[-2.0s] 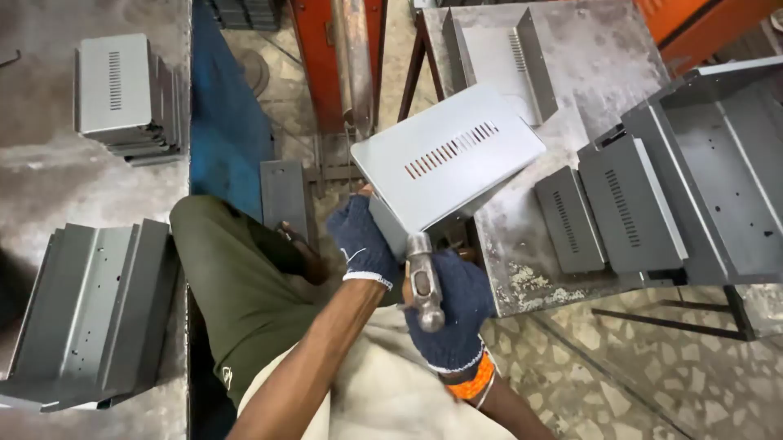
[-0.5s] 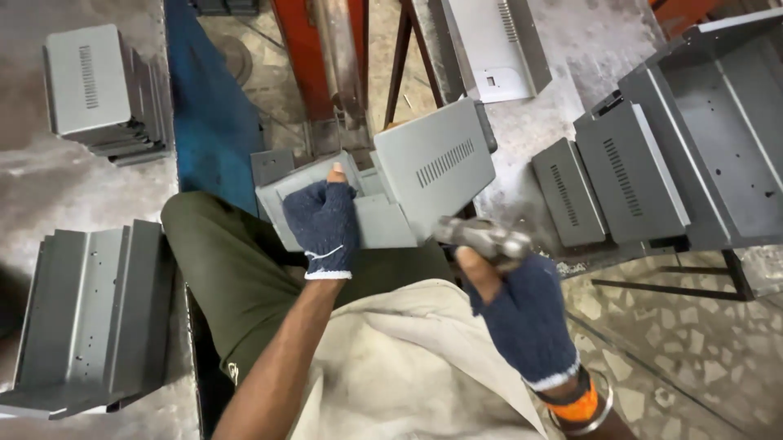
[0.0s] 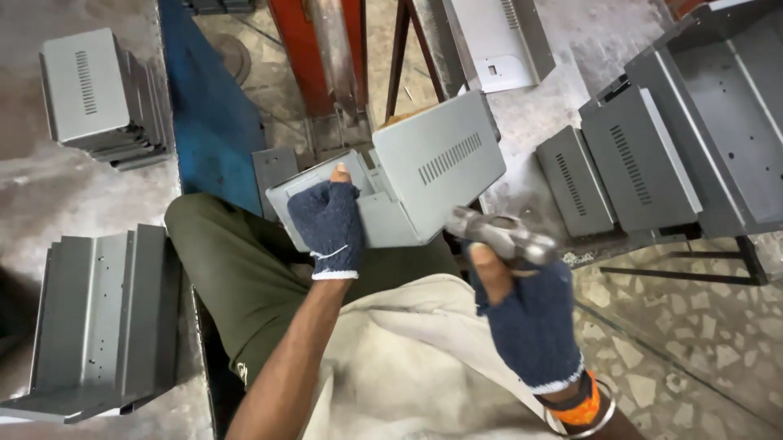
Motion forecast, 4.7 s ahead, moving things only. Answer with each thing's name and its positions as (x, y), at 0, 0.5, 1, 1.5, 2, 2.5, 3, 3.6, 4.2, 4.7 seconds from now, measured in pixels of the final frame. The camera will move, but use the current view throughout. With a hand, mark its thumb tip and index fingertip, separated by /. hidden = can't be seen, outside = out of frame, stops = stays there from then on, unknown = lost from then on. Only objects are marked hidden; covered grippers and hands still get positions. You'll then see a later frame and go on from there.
ball-peen hammer with wooden handle: (502, 240) (460, 243) (451, 327) (425, 272) (483, 213) (528, 191) stops
grey metal housing with vented ends: (391, 183) (393, 182) (423, 160) (421, 152) (417, 157) (282, 139) (237, 48) (249, 52) (251, 59) (252, 58)
left hand: (340, 168)/(353, 197) (340, 168)/(352, 201) (341, 170)/(350, 196) (343, 169)/(348, 194) (338, 164)/(342, 196) (314, 89)/(310, 131) (321, 54)/(308, 50) (322, 57)/(319, 56) (325, 49)/(318, 52) (320, 51)/(316, 59)
right hand: (477, 251)/(473, 226) (443, 260)/(446, 257) (418, 323)/(439, 295) (392, 263)/(403, 255) (456, 213)/(486, 215) (456, 143)/(470, 115) (369, 116)/(386, 43) (371, 111)/(384, 45) (382, 115)/(394, 60) (383, 104)/(392, 56)

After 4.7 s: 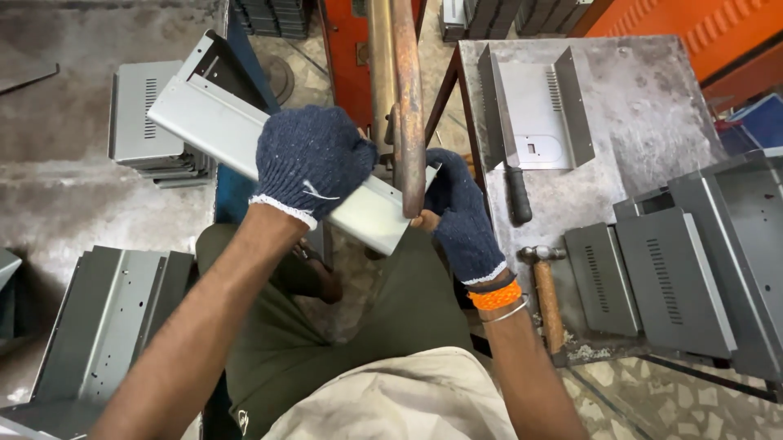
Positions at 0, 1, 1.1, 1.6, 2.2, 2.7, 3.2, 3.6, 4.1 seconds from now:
grey metal housing with vented ends: (289, 149) (289, 149) (289, 149) (298, 143) (304, 127) (311, 136) (295, 215) (342, 281) (658, 320)
left hand: (356, 145)/(351, 148) (362, 153)/(345, 148) (362, 151)/(347, 148) (369, 140)/(355, 142) (376, 122)/(362, 120) (380, 133)/(365, 130) (372, 199)/(354, 229) (408, 254)/(384, 300) outside
right hand: (410, 210)/(425, 158) (403, 214)/(421, 160) (408, 217)/(425, 158) (426, 179)/(426, 141) (443, 152)/(432, 123) (439, 173)/(441, 142) (436, 271)/(448, 165) (506, 237)/(470, 208) outside

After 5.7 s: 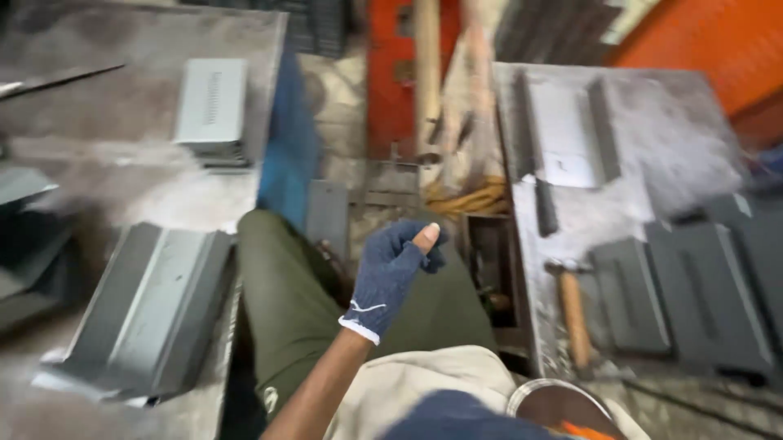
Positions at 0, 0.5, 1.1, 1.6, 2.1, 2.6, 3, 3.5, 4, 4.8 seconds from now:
grey bent metal chassis with holes: (147, 308) (140, 305) (305, 139) (371, 201) (328, 173) (685, 88) (559, 179) (550, 199) (549, 168) (536, 122)
small grey vented end panel: (212, 100) (212, 100) (212, 100) (204, 66) (235, 208) (306, 222) (405, 218) (434, 233) (436, 204) (429, 161)
left hand: (434, 230)/(440, 243) (220, 301)/(197, 279) (195, 84)/(172, 65) (193, 71)/(184, 78) (221, 192)/(240, 179) (286, 250)/(326, 231) (384, 214)/(415, 227) (420, 214)/(427, 223) (474, 259)/(429, 192) (465, 237)/(411, 145)
right hand: outside (287, 242)/(312, 250) (345, 213)/(375, 171) (393, 266)/(423, 232) (351, 243)/(402, 223) (746, 188)/(726, 204) (570, 219)/(554, 215) (529, 250)/(524, 244) (536, 228)/(535, 216) (524, 178)/(526, 167)

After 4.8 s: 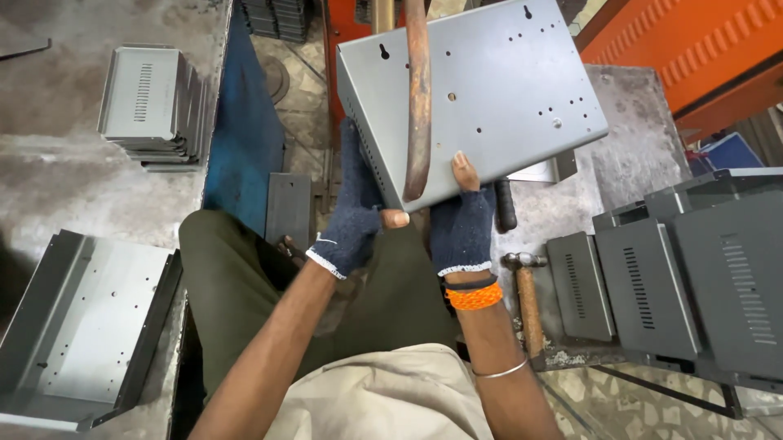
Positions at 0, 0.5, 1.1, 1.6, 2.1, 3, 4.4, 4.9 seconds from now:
grey bent metal chassis with holes: (471, 100) (492, 92) (488, 120) (488, 115) (491, 121) (464, 92) (410, 79) (464, 146)
small grey vented end panel: (365, 141) (379, 120) (460, 225) (448, 225) (450, 230) (472, 200) (373, 188) (408, 212)
left hand: (404, 222)/(347, 121) (417, 200)/(361, 108) (387, 162)/(412, 138) (379, 155)/(402, 143) (380, 153)/(400, 148) (402, 169)/(404, 147) (309, 165)/(307, 142) (407, 175)/(367, 171)
right hand: (466, 160)/(470, 147) (477, 144)/(477, 134) (543, 167)/(529, 157) (537, 188)/(531, 169) (533, 202)/(522, 182) (527, 122)/(512, 117) (463, 132)/(463, 112) (495, 175)/(490, 181)

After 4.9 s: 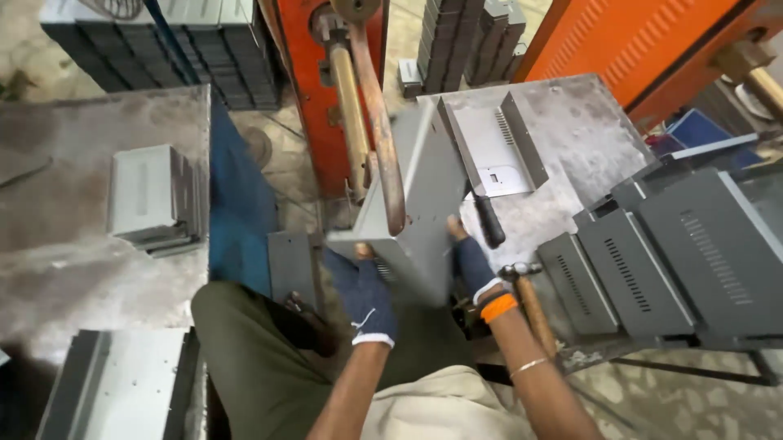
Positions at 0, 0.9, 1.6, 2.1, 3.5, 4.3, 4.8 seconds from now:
grey bent metal chassis with holes: (416, 196) (440, 181) (442, 181) (434, 183) (414, 293) (276, 209) (275, 214)
small grey vented end panel: (379, 266) (356, 231) (356, 242) (348, 235) (412, 278) (398, 239) (404, 227)
left hand: (365, 236)/(332, 239) (375, 243)/(344, 186) (374, 253)/(344, 198) (365, 238)/(336, 190) (338, 289)/(333, 271) (333, 198)/(311, 206) (333, 191)/(316, 206)
right hand: (452, 215)/(454, 219) (403, 181)/(426, 188) (402, 189)/(418, 195) (398, 178)/(407, 172) (470, 231)/(463, 254) (375, 269)/(391, 200) (381, 260)/(393, 201)

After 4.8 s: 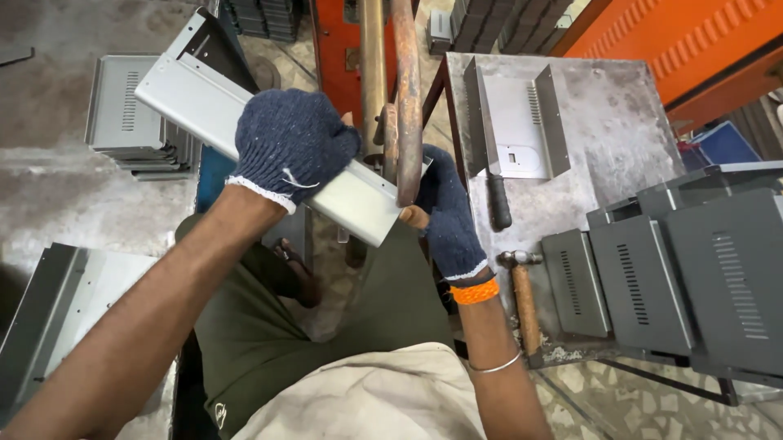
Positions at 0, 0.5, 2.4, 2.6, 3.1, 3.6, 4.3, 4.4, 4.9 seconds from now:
grey bent metal chassis with holes: (279, 137) (285, 153) hidden outside outside hidden hidden hidden hidden
small grey vented end panel: (420, 177) (422, 182) hidden outside outside hidden hidden hidden hidden
grey bent metal chassis with holes: (80, 318) (80, 318) (80, 318) (80, 318) (80, 318) (64, 307) (237, 108) (238, 112) (160, 93)
small grey vented end panel: (126, 101) (126, 101) (126, 101) (126, 101) (126, 101) (126, 101) (127, 67) (126, 77) (107, 210)
left hand: (346, 124)/(324, 139) (354, 134)/(333, 152) outside/(687, 439) (578, 335)/(562, 319) (301, 217)/(306, 208) (114, 312)/(110, 304) (170, 89)/(153, 81) (172, 96)/(167, 95) (140, 195)/(164, 177)

